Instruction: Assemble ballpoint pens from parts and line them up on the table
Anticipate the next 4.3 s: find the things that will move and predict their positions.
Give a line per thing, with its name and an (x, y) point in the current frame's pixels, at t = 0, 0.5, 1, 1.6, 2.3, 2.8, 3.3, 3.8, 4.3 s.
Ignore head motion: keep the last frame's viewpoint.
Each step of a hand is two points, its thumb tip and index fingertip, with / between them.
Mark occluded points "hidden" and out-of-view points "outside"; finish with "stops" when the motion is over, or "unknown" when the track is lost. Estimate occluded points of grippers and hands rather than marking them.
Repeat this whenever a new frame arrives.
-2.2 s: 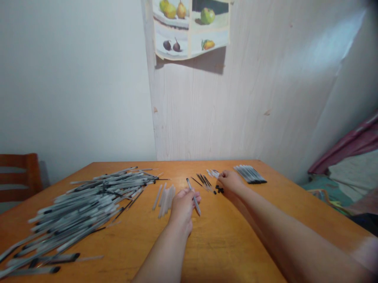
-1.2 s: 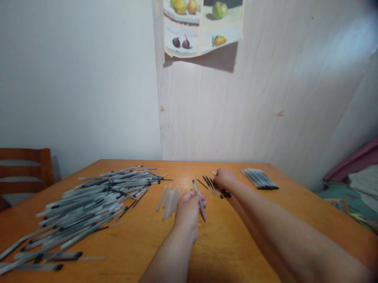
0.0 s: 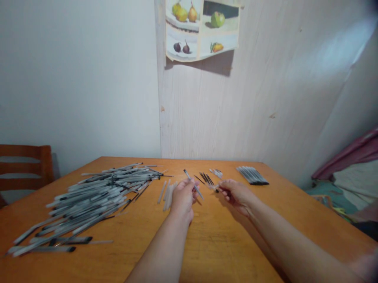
translucent pen with black end: (194, 185) (193, 186) (194, 186) (196, 187) (197, 186) (197, 187) (197, 184) (205, 182) (210, 189)
small clear pen tip: (214, 187) (211, 197) (210, 199) (210, 199) (213, 196) (213, 195) (212, 197) hidden hidden
left hand: (195, 180)/(195, 180) (191, 179)/(191, 180) (192, 179)/(192, 181) (195, 182)/(194, 182) (197, 181)/(195, 185) (198, 181)/(197, 185) (200, 181)/(198, 182) (209, 187)/(211, 182) (206, 193)/(214, 188)
right hand: (219, 185)/(221, 186) (211, 199)/(212, 199) (210, 199)/(210, 201) (209, 197)/(210, 200) (211, 195)/(213, 198) (211, 194)/(214, 198) (210, 194)/(210, 199) (223, 182)/(225, 189) (224, 194)/(226, 198)

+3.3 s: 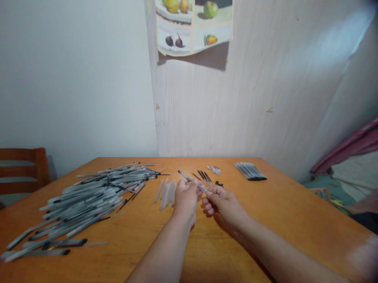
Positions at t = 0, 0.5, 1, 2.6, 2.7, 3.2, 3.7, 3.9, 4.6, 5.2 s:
translucent pen with black end: (194, 182) (202, 180) (207, 186) hidden (259, 171) stops
left hand: (197, 179)/(195, 180) (206, 185)/(207, 180) (203, 191)/(210, 185) (203, 193)/(204, 188) (203, 193)/(204, 188) unknown
right hand: (206, 192)/(207, 196) (219, 180)/(221, 186) (220, 191)/(223, 196) unknown

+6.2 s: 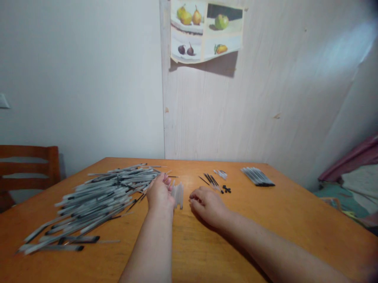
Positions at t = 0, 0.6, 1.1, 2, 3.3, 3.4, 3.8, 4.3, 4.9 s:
translucent pen barrel: (182, 197) (190, 195) (198, 197) (211, 187) (188, 181) (188, 181) (190, 183) (200, 192) (200, 187)
left hand: (165, 175)/(165, 174) (168, 175)/(167, 175) (182, 176)/(183, 178) (209, 194)/(214, 194) (189, 178)/(191, 179) (189, 178)/(191, 179) (192, 180)/(192, 182) (202, 186)/(201, 187) (199, 183)/(200, 183)
right hand: (194, 201)/(191, 201) (187, 201)/(193, 201) (204, 206)/(202, 200) (220, 189)/(221, 191) (205, 189)/(203, 183) (205, 190)/(203, 185) (205, 190)/(203, 188) unknown

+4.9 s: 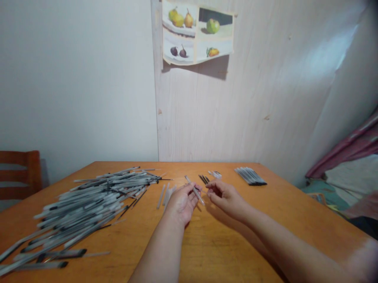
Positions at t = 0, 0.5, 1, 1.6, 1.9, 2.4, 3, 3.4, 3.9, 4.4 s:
translucent pen barrel: (195, 189) (200, 192) (202, 193) (203, 195) (204, 198) (208, 201) (205, 200) stops
thin black ink refill: (207, 187) (218, 177) (235, 170) (230, 177) (224, 184) (216, 196) hidden hidden hidden hidden
left hand: (195, 185)/(195, 185) (203, 187)/(202, 187) (209, 195)/(211, 193) (211, 196)/(213, 196) (215, 199)/(218, 198) (217, 196)/(217, 196) (213, 193)/(214, 194) stops
right hand: (211, 194)/(206, 191) (222, 178)/(220, 179) (247, 162)/(247, 162) (239, 166)/(239, 166) (230, 171)/(232, 172) (220, 180)/(219, 185) (229, 177)/(226, 178) (230, 193)/(228, 193) (227, 194)/(227, 194) (228, 195)/(225, 193)

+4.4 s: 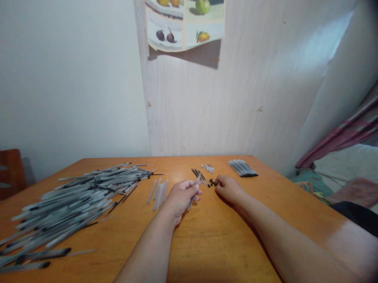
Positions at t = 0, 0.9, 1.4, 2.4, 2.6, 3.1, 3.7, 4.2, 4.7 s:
translucent pen barrel: (194, 193) (196, 193) (198, 195) (201, 194) (201, 194) (200, 193) (203, 193) stops
small black end cap: (217, 183) (223, 186) (213, 180) (210, 179) (210, 179) (209, 178) (212, 177) stops
left hand: (201, 186)/(202, 187) (203, 187)/(203, 189) (207, 191)/(207, 192) (208, 193)/(208, 194) (208, 193)/(208, 195) (208, 192)/(209, 192) (210, 190)/(211, 192) stops
right hand: (220, 188)/(217, 186) (226, 194)/(223, 194) (215, 178)/(215, 179) (212, 179)/(212, 179) (212, 180)/(212, 180) (211, 178)/(212, 181) (214, 174)/(210, 176) (213, 173)/(214, 180) (214, 171)/(211, 177)

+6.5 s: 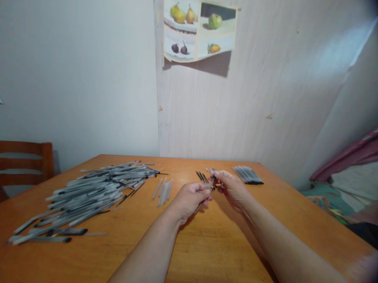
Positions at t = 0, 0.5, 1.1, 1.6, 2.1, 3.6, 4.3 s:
translucent pen barrel: (206, 193) (205, 193) (205, 193) (205, 193) (203, 193) (193, 191) (191, 189)
small black end cap: (213, 178) (213, 178) (212, 178) (212, 178) (211, 178) (194, 174) (187, 173)
left hand: (213, 191)/(211, 194) (213, 191)/(211, 195) (213, 192)/(211, 195) (212, 191)/(210, 196) (211, 192)/(208, 196) (199, 183)/(198, 187) (192, 185)/(193, 183)
right hand: (215, 174)/(213, 180) (215, 174)/(211, 179) (215, 176)/(212, 179) (216, 176)/(212, 180) (213, 176)/(213, 182) (227, 174)/(227, 179) (222, 178)/(222, 181)

